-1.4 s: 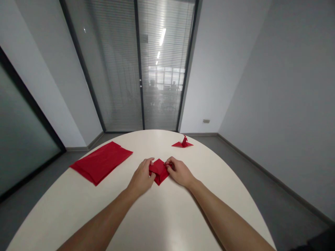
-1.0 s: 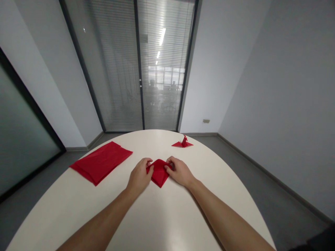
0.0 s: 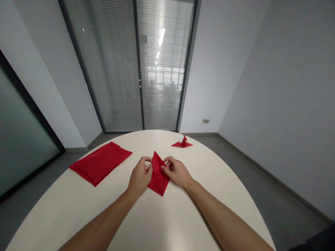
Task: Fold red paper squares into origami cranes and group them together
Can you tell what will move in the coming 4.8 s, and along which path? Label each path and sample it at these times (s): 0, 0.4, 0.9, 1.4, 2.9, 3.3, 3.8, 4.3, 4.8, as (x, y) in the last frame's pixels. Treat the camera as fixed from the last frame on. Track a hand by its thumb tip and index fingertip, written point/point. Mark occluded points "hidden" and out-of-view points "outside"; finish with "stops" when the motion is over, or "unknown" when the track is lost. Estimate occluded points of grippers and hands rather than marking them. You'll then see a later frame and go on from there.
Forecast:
partly folded red origami paper: (159, 174) (158, 174) (160, 175) (162, 179) (161, 180) (162, 183) (162, 188) (162, 186) (160, 177)
left hand: (151, 165)/(151, 162) (150, 167)/(151, 161) (154, 166)/(154, 163) (156, 168)/(155, 168) (155, 167)/(156, 165) (157, 169)/(160, 163) (158, 172)/(160, 170) (157, 171)/(158, 168) (154, 170)/(158, 165)
right hand: (163, 167)/(163, 164) (164, 168)/(163, 164) (166, 168)/(164, 165) (164, 166)/(168, 167) (164, 169)/(163, 167) (163, 166)/(162, 163) (162, 160)/(163, 163) (162, 163)/(161, 161) (163, 166)/(163, 162)

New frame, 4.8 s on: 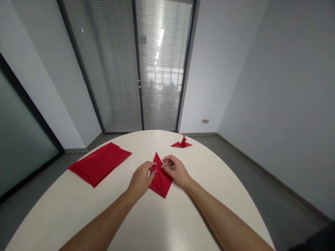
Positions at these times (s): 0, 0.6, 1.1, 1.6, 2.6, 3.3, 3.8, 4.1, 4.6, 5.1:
partly folded red origami paper: (160, 177) (159, 175) (159, 170) (155, 166) (157, 164) (160, 165) (157, 164) (159, 167) (159, 170) (161, 169)
left hand: (154, 170)/(158, 166) (156, 173)/(158, 174) (158, 178)/(161, 171) (152, 173)/(157, 168) (154, 172)/(158, 171) (151, 167)/(154, 166) (149, 162)/(147, 161) (151, 165)/(148, 162) (151, 171)/(151, 160) (153, 173)/(159, 168)
right hand: (163, 166)/(163, 162) (163, 170)/(161, 164) (167, 168)/(159, 165) (164, 176)/(159, 170) (162, 175)/(159, 169) (165, 164)/(166, 161) (167, 158)/(170, 156) (168, 158)/(171, 154) (163, 170)/(162, 163) (160, 179)/(157, 166)

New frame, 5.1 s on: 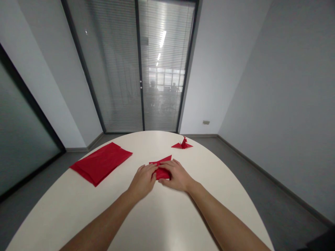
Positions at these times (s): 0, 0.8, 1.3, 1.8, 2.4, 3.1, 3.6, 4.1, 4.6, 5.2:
left hand: (154, 173)/(160, 168) (158, 175)/(159, 171) (158, 176)/(158, 178) (160, 176)/(164, 173) (151, 169)/(152, 165) (153, 172)/(158, 172) (157, 175)/(160, 172) (156, 171)/(155, 174) (152, 170)/(154, 165) (155, 173)/(158, 172)
right hand: (161, 179)/(158, 166) (165, 172)/(163, 172) (168, 170)/(163, 164) (166, 167)/(164, 166) (164, 174)/(162, 165) (166, 171)/(161, 167) (168, 170)/(161, 168) (161, 175)/(162, 175) (165, 173)/(160, 172) (164, 177)/(157, 175)

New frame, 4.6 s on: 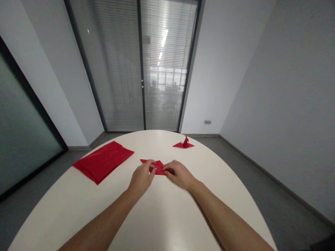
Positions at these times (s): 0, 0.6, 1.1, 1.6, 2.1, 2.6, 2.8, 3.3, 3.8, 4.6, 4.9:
partly folded red origami paper: (158, 167) (158, 166) (160, 167) (160, 167) (160, 168) (160, 169) (160, 168) (160, 169) (160, 170) (160, 173) (162, 174)
left hand: (154, 169)/(156, 164) (157, 173)/(159, 171) (159, 178)/(163, 169) (158, 177)/(161, 169) (160, 179)/(162, 166) (157, 176)/(160, 165) (157, 175)/(160, 165) (159, 174)/(159, 164) (154, 174)/(158, 162) (152, 168)/(154, 168) (155, 167)/(156, 164)
right hand: (167, 172)/(162, 171) (166, 176)/(159, 174) (166, 176)/(161, 171) (162, 185)/(160, 171) (165, 180)/(160, 164) (163, 181)/(160, 161) (162, 177)/(160, 159) (165, 174)/(163, 165) (169, 175)/(163, 168) (167, 168)/(169, 167) (168, 167)/(170, 167)

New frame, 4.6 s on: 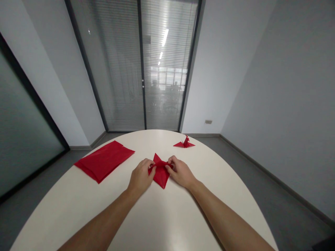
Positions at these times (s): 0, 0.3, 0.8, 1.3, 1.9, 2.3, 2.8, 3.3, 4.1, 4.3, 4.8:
left hand: (153, 166)/(155, 167) (155, 165)/(157, 163) (152, 167)/(154, 161) (150, 169)/(154, 161) (153, 164)/(154, 160) (153, 168)/(155, 162) (153, 170)/(157, 164) (155, 170)/(161, 163) (157, 168)/(161, 164) (157, 167)/(161, 164) (154, 168)/(160, 168)
right hand: (168, 166)/(169, 166) (168, 166)/(170, 165) (168, 168)/(167, 164) (169, 167)/(167, 164) (169, 162)/(166, 163) (167, 166)/(164, 165) (165, 169)/(161, 167) (168, 159)/(167, 154) (172, 159)/(172, 158) (172, 159)/(172, 158) (167, 163)/(167, 157)

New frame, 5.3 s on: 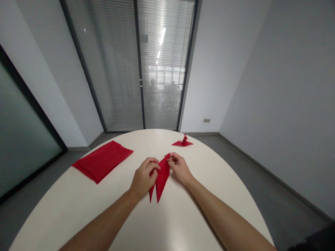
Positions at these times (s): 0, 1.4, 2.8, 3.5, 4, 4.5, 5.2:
partly folded red origami paper: (161, 175) (163, 174) (158, 166) stops
left hand: (154, 169)/(160, 170) (162, 173)/(165, 170) (157, 172)/(157, 163) (156, 173)/(158, 163) (158, 173)/(158, 162) (158, 172)/(159, 160) (156, 170)/(155, 159)
right hand: (167, 160)/(165, 159) (168, 159)/(169, 161) (162, 174)/(158, 165) (160, 180)/(157, 163) (159, 182)/(157, 162) stops

